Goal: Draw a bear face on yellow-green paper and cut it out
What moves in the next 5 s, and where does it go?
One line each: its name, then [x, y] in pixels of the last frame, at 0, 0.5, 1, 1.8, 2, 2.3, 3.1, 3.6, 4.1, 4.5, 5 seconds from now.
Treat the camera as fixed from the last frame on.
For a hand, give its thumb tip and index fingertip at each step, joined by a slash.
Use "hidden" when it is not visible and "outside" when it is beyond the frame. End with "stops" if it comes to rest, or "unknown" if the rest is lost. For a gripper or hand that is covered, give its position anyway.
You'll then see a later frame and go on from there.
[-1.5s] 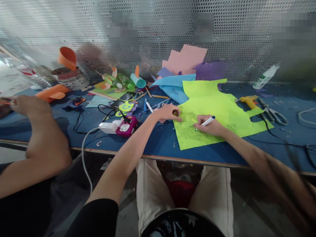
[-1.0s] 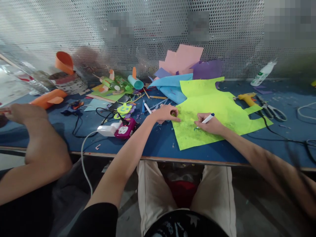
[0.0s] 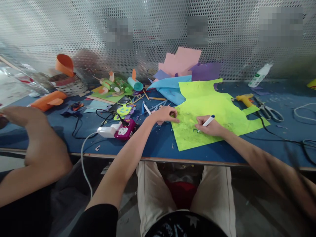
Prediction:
white marker with dark blue end: [207, 122] [206, 122] [207, 117] [203, 122] [202, 123] [202, 124] [203, 123] [205, 121] [207, 119] [199, 123] [197, 125]
left hand: [179, 122]/[174, 119] [186, 127]/[182, 123] [185, 129]/[182, 125] stops
right hand: [194, 126]/[203, 126] [190, 127]/[198, 126] [192, 120]/[201, 122] [190, 125]/[199, 127] [188, 127]/[197, 129] [188, 127]/[197, 129] [193, 126]/[201, 128] [193, 125]/[201, 126] [192, 121]/[199, 123] [186, 128]/[192, 128] [186, 129]/[193, 129]

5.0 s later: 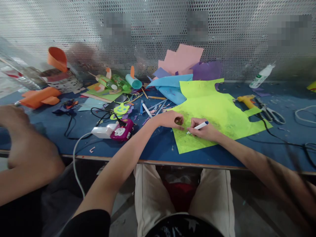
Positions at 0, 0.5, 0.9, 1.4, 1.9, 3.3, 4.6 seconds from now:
white marker with dark blue end: [198, 127] [198, 128] [199, 126] [209, 117] [201, 124] [199, 127] [199, 128]
right hand: [187, 130]/[194, 131] [187, 131]/[194, 132] [188, 129]/[196, 131] [197, 116]/[201, 119] [189, 125]/[196, 130] [187, 128]/[194, 132] [187, 131]/[194, 132]

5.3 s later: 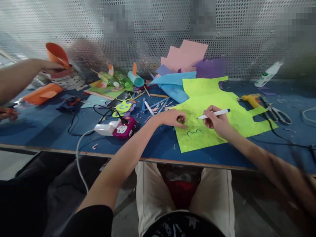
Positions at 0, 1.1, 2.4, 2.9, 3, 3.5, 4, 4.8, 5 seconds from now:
white marker with dark blue end: [214, 114] [213, 129] [208, 128] [203, 132] [202, 133] [204, 134] [214, 125] [218, 131] [217, 129]
right hand: [202, 113]/[206, 118] [202, 128]/[206, 132] [196, 127]/[202, 130] [191, 132]/[198, 136] [190, 133]/[198, 137] [191, 134]/[199, 138] [201, 123]/[208, 130] [204, 129]/[213, 134] [204, 128]/[211, 133]

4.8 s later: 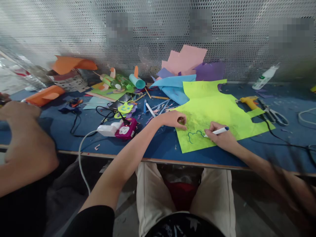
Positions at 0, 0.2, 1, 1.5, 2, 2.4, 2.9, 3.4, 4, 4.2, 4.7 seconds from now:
white marker with dark blue end: [217, 132] [217, 130] [217, 135] [204, 125] [199, 129] [200, 129] [201, 129] [204, 129] [207, 123] [212, 118] [201, 130]
right hand: [204, 130]/[212, 135] [204, 129]/[211, 133] [203, 136]/[213, 139] [192, 132]/[200, 130] [189, 134]/[197, 135] [189, 134]/[200, 135] [190, 133]/[202, 134] [192, 133]/[204, 134] [197, 124]/[207, 128] [199, 118]/[207, 125] [190, 136]/[201, 135]

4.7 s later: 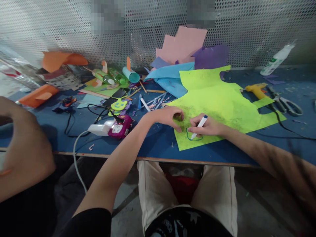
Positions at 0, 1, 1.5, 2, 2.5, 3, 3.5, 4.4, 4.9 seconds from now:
white marker with dark blue end: [200, 126] [201, 123] [201, 92] [200, 98] [206, 95] [203, 97] [204, 94] [226, 84] [225, 84]
yellow-green paper sheet: [217, 105] [217, 105] [217, 105] [217, 105] [226, 106] [226, 107] [226, 106] [230, 103] [230, 106]
left hand: [180, 130]/[182, 121] [182, 128]/[182, 120] [162, 101]/[158, 102] [167, 105]/[177, 104] [186, 116]/[198, 116] [158, 95]/[157, 93] [148, 101]/[142, 95] [178, 99]/[189, 93] [167, 84]/[171, 82]
right hand: [188, 133]/[200, 131] [188, 128]/[198, 129] [194, 100]/[193, 88] [191, 109]/[192, 94] [194, 105]/[201, 92] [194, 105]/[198, 94] [195, 104]/[198, 91] [212, 88]/[223, 79] [214, 87]/[222, 77]

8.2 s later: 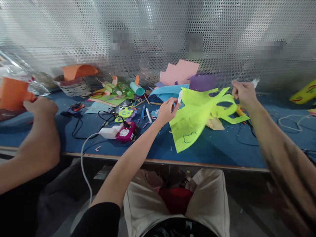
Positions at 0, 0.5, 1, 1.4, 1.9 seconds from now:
white marker with dark blue end: [180, 97] [183, 101] [189, 105] stops
yellow-green paper sheet: [201, 112] [208, 120] stops
left hand: [180, 104]/[178, 104] [182, 108]/[182, 106] [182, 111]/[179, 114] [163, 109]/[155, 104] [152, 113]/[150, 110]
right hand: [231, 81]/[226, 91] [191, 107]/[188, 100] [184, 104]/[178, 106] [184, 106]/[183, 112] [184, 107]/[183, 112]

